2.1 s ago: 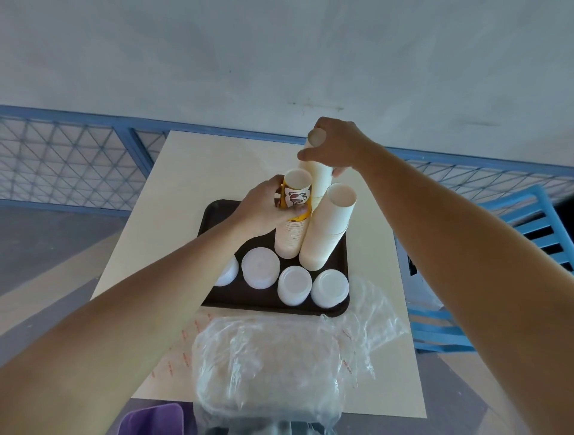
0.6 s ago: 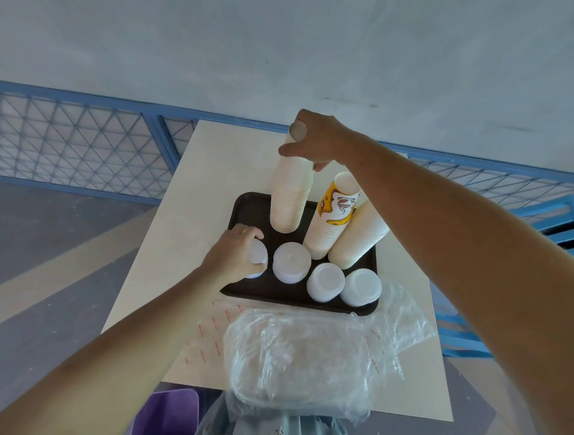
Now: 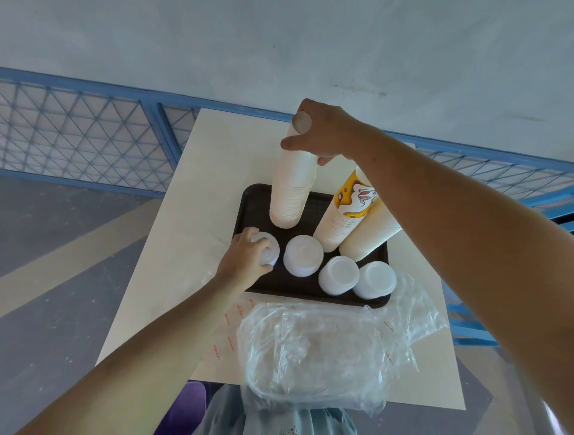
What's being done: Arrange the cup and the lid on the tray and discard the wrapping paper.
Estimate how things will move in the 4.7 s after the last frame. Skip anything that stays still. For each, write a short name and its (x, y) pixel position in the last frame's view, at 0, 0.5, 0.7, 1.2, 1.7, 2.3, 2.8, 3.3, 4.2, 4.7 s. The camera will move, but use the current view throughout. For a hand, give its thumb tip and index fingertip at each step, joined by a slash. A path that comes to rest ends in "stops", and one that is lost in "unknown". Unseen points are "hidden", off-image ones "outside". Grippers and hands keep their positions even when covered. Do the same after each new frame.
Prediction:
tall stack of large white paper cups: (293, 177) (281, 181) (281, 182) (287, 188) (290, 181) stops
left hand: (270, 269)/(268, 247) (261, 270)/(260, 248) (261, 270)/(260, 248) (263, 270)/(262, 246) (263, 271)/(262, 248) (260, 272)/(260, 252) (257, 278)/(262, 257) (256, 278)/(261, 256) (285, 256)/(286, 244) (346, 243)/(321, 200)
right hand: (282, 142)/(296, 118) (267, 147)/(282, 126) (267, 148)/(282, 127) (273, 150)/(289, 132) (269, 141)/(291, 99) (289, 267)/(287, 252) (294, 286)/(303, 252) (290, 285)/(300, 248) (326, 257)/(319, 246) (409, 242)/(435, 217)

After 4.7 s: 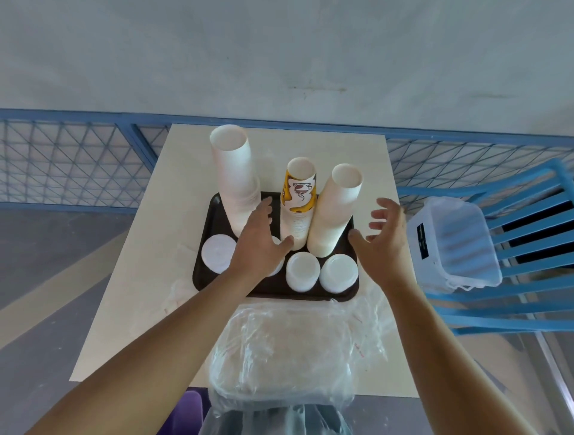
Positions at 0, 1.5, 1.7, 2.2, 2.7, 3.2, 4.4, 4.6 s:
paper cup stack with yellow printed top cup: (298, 204) (309, 195) stops
shorter stack of white paper cups: (334, 211) (352, 196) stops
stack of small white lids: (302, 271) (302, 271) (302, 271) (304, 268) (304, 259) (304, 255) stops
stack of small white lids: (339, 274) (339, 274) (339, 274) (339, 271) (339, 261) stops
left hand: (294, 238)/(268, 198) (314, 224)/(284, 195) (307, 260)/(293, 239) (306, 291)/(311, 272) (308, 278)/(310, 260) (309, 275)/(309, 256) stops
right hand: (354, 231)/(378, 203) (345, 227)/(361, 197) (364, 240)/(378, 221) (340, 293)/(343, 270) (340, 282)/(344, 261) stops

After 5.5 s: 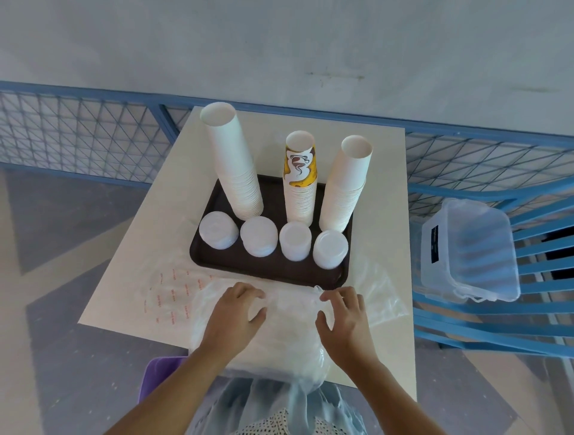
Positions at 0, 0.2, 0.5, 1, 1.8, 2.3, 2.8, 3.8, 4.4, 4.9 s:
clear plastic sleeve: (380, 292) (380, 292) (380, 292) (380, 292) (355, 288) (355, 285) (360, 287) (360, 287) (359, 290) (357, 291)
left hand: (267, 309)/(264, 295) (261, 333)/(261, 305) (254, 342)/(259, 311) (266, 354)/(281, 323) (265, 347)/(278, 322) (260, 350)/(272, 318) (258, 351)/(271, 315) (254, 360)/(269, 321) (252, 342)/(267, 322) (252, 346)/(265, 322)
right hand: (324, 316)/(324, 300) (316, 322)/(332, 292) (313, 329)/(324, 305) (352, 307)/(366, 291) (354, 302)/(356, 307) (357, 290)/(370, 293) (371, 308)/(379, 295) (336, 315)/(362, 305) (345, 306)/(342, 320) (365, 313)/(359, 315)

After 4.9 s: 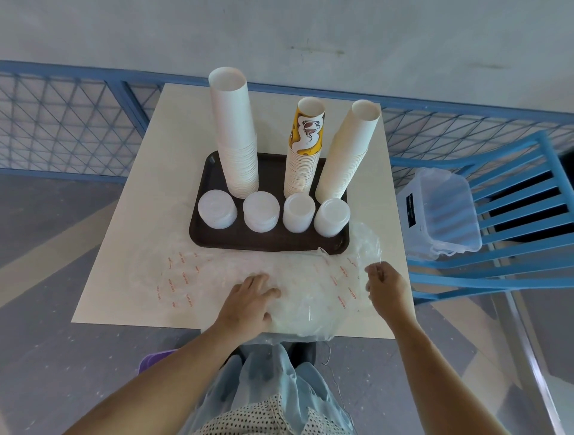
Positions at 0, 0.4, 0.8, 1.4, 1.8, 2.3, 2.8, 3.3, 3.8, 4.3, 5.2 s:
clear plastic sleeve: (365, 250) (364, 250) (374, 252) (421, 235) (364, 229) (296, 242) (263, 287) (266, 291) (258, 281) stops
left hand: (270, 315)/(279, 291) (290, 314)/(289, 284) (284, 307)/(288, 283) (282, 307)/(288, 283) (295, 286)/(293, 266) (277, 257)/(284, 259) (228, 268)/(238, 274) (218, 275)/(223, 275) (258, 308)/(266, 282) (203, 265)/(201, 259) (140, 248)/(127, 257)
right hand: (374, 268)/(368, 272) (373, 254)/(381, 248) (394, 236)/(389, 238) (475, 206)/(464, 208) (333, 228)/(335, 226) (292, 272)/(288, 255) (295, 286)/(305, 284) (303, 277)/(307, 257) (271, 311)/(274, 282) (265, 315)/(264, 289) (245, 309)/(241, 280)

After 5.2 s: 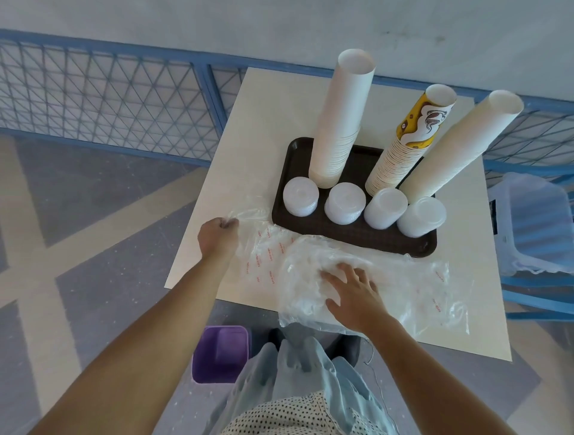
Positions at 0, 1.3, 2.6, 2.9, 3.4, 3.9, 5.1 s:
left hand: (232, 226)/(224, 234) (312, 251)/(304, 224) (330, 307)/(326, 273) (353, 293)/(355, 262) (325, 287)/(321, 260) (362, 310)/(358, 281) (376, 314)/(379, 279)
right hand: (326, 300)/(322, 270) (382, 267)/(373, 272) (359, 300)/(366, 272) (362, 293)/(366, 267) (363, 293)/(370, 266) (423, 277)/(459, 273) (439, 294)/(436, 295)

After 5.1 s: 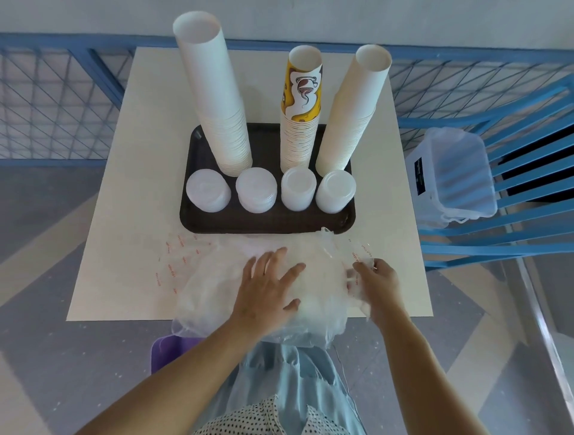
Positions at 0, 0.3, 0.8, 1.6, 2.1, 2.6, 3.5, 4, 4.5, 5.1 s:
large clear plastic bag: (267, 291) (271, 288) (265, 288) (266, 289) (263, 287) (263, 286) (253, 285) (248, 285) stops
clear plastic wrapper with red print: (182, 262) (186, 262) (190, 262) (195, 260) (192, 260) (194, 260) (192, 253) (200, 250) (210, 245) (206, 248)
left hand: (298, 301)/(298, 265) (293, 303)/(297, 270) (281, 297)/(279, 258) (267, 280)/(268, 260) (271, 283)/(274, 258) (261, 282)/(265, 258) (202, 276)/(165, 253) (198, 275)/(194, 281) (197, 265)/(182, 275) (199, 276)/(178, 265)
right hand: (357, 269)/(355, 269) (355, 260)/(354, 262) (278, 281)/(301, 248) (292, 275)/(302, 250) (277, 281)/(284, 249) (276, 279)/(288, 252) (263, 294)/(271, 265) (251, 303)/(270, 262) (257, 303)/(270, 261) (250, 302)/(265, 263)

